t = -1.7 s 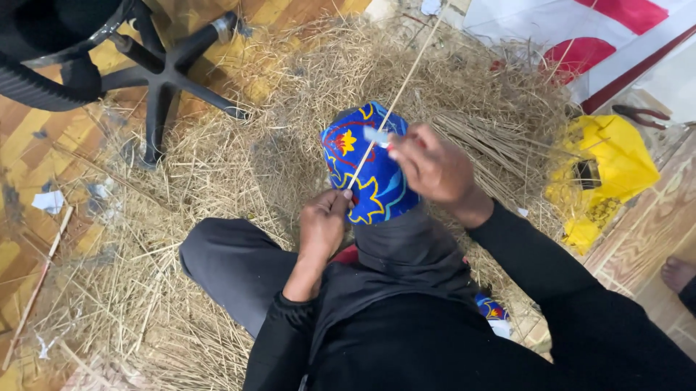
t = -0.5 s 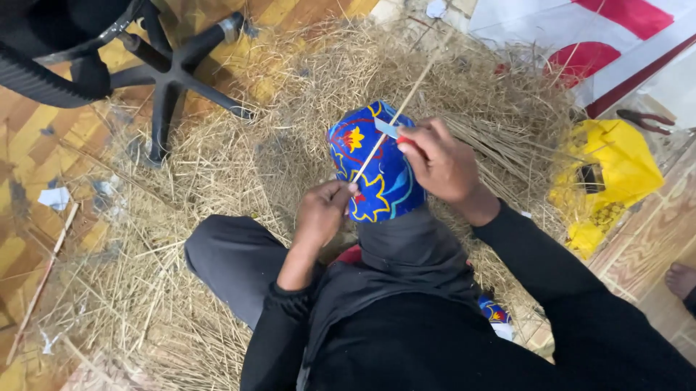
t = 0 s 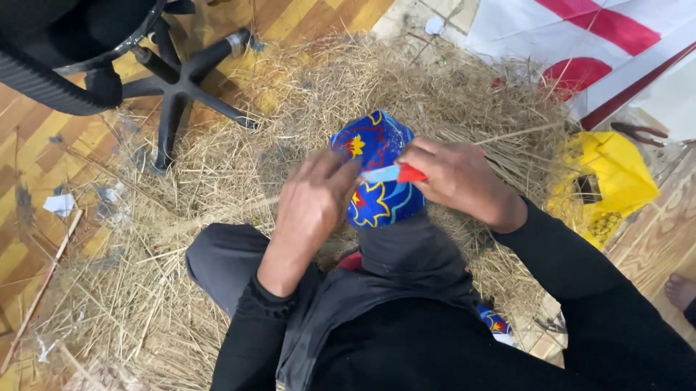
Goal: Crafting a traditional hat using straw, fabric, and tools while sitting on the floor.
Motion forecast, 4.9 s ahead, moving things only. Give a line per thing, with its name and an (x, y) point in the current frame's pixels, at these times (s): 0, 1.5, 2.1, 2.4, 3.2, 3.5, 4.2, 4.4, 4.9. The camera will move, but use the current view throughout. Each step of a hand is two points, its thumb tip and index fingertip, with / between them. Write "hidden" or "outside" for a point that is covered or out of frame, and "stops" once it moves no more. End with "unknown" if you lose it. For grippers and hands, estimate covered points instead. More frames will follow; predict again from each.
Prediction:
thin bamboo strip: (364, 175) (382, 166) (382, 155) (376, 165) (374, 158) (361, 162) (374, 164) stops
red utility knife: (405, 173) (413, 142) (389, 187) (386, 182) (382, 186) (431, 153) (412, 153) (378, 198) (386, 175)
left hand: (362, 175)/(365, 163) (369, 195)/(377, 198) (357, 196)/(366, 203) (355, 198)/(365, 207) (349, 203)/(359, 211) (345, 192)/(358, 196) (354, 200)/(367, 207) (356, 205)/(366, 211) (352, 208)/(361, 213)
right hand: (410, 173)/(404, 164) (392, 138)/(394, 141) (385, 196)/(376, 191) (391, 188)/(391, 186) (388, 192)/(378, 183) (414, 155)/(411, 144) (393, 155)/(391, 143) (384, 205)/(379, 198) (389, 184)/(392, 183)

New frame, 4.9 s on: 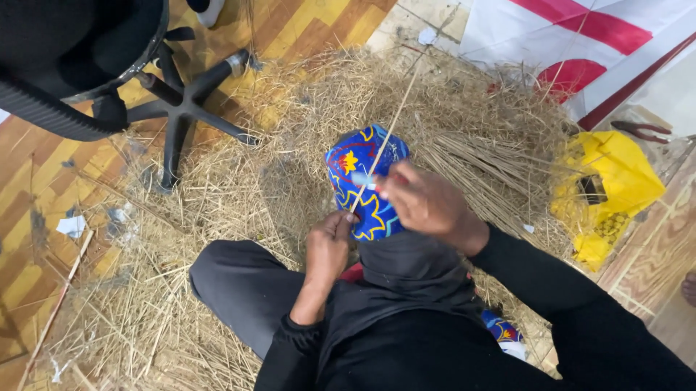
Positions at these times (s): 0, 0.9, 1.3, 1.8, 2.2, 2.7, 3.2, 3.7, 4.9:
thin bamboo strip: (371, 173) (367, 186) (368, 183) (363, 181) (364, 186) (376, 167) (373, 171) stops
red utility knife: (381, 186) (391, 178) (383, 192) (435, 143) (427, 121) (386, 183) (391, 163) (399, 155) (382, 194)
left hand: (349, 220)/(359, 223) (351, 222)/(354, 219) (351, 225)/(356, 224) (348, 222)/(355, 220) (351, 203)/(359, 203) (351, 220)/(360, 220) (359, 199)/(366, 207) (356, 205)/(362, 212) (354, 213)/(361, 219)
right hand: (384, 195)/(387, 193) (393, 185)/(385, 178) (388, 197)/(383, 194) (429, 131)/(421, 122) (407, 114)/(405, 113) (388, 193)/(379, 177) (394, 174)/(397, 170) (403, 161)/(404, 158) (388, 201)/(389, 204)

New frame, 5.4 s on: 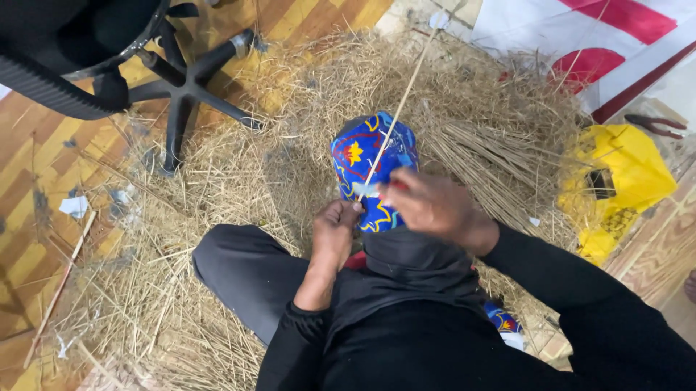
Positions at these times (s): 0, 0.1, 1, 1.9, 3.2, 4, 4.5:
red utility knife: (387, 191) (398, 156) (393, 176) (387, 180) (391, 176) (386, 178) (405, 159)
right hand: (390, 201)/(392, 200) (401, 165)/(402, 162) (395, 185)/(394, 180) (392, 187)/(400, 190) (395, 184)/(401, 185) (388, 187)/(393, 184) (408, 165)/(403, 160)

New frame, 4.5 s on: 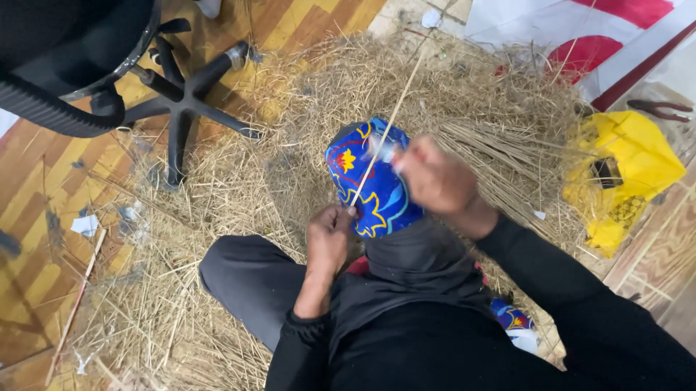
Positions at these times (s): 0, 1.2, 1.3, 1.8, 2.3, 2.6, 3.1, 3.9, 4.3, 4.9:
thin bamboo strip: (372, 164) (380, 168) (381, 168) (384, 166) (373, 180) (377, 183) (371, 186) (368, 190) stops
red utility knife: (398, 159) (428, 171) (413, 182) (404, 180) (405, 164) (395, 172) (390, 190) (396, 174) (390, 180) (383, 203)
left hand: (352, 211)/(356, 222) (348, 230)/(361, 239) (348, 229)/(362, 239) (359, 231)/(357, 219) (358, 219)/(365, 219) (361, 216)/(369, 216) (359, 220)/(367, 220) (356, 225)/(362, 224) stops
right hand: (401, 165)/(396, 159) (406, 168)/(400, 162) (391, 184)/(385, 177) (380, 181)/(382, 182) (402, 167)/(402, 146) (401, 180)/(393, 175) (391, 196)/(388, 191) (399, 182)/(401, 182) (400, 185)/(390, 183) (385, 210)/(380, 207)

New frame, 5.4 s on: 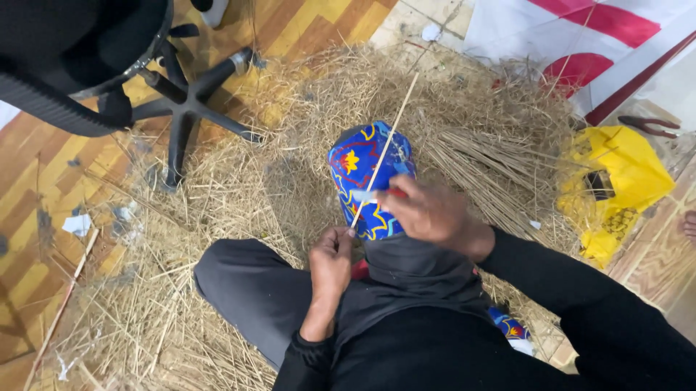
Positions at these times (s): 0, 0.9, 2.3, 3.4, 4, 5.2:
thin bamboo strip: (364, 199) (363, 203) (354, 185) (377, 185) (375, 189) (368, 195)
red utility knife: (386, 197) (388, 193) (414, 186) (413, 167) (396, 190) (399, 184)
left hand: (352, 234)/(357, 235) (350, 238)/(357, 241) (337, 232)/(346, 233) (362, 217)/(366, 217) (369, 204)/(372, 206) (362, 214)/(360, 217)
right hand: (386, 205)/(385, 205) (391, 196)/(384, 193) (395, 189)/(390, 177) (394, 164)/(393, 177) (395, 199)/(382, 189) (405, 189)/(405, 191)

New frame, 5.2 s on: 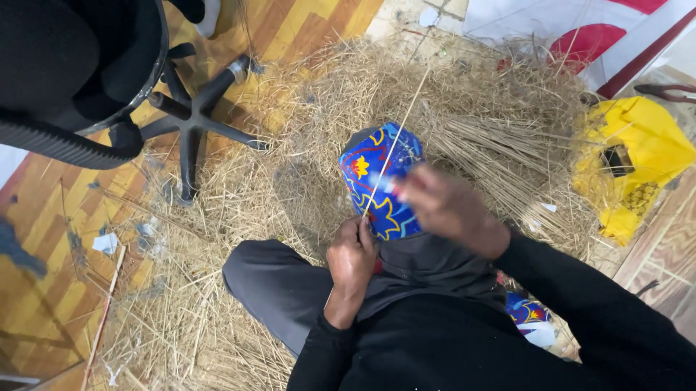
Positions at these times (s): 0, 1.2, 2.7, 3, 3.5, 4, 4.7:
thin bamboo strip: (371, 199) (361, 205) (361, 208) (370, 209) (412, 200) (378, 191) (364, 194)
red utility knife: (399, 188) (401, 169) (398, 196) (412, 196) (457, 201) (415, 196) (393, 190)
left hand: (367, 218)/(365, 221) (360, 221)/(360, 217) (359, 225)/(365, 222) (368, 227)/(374, 222) (404, 222)/(417, 217) (375, 209)/(382, 208) (362, 207)/(368, 206)
right hand: (406, 193)/(405, 195) (401, 174)/(398, 173) (399, 203)/(391, 183) (410, 205)/(407, 181) (454, 208)/(454, 187) (415, 204)/(409, 185) (391, 198)/(382, 182)

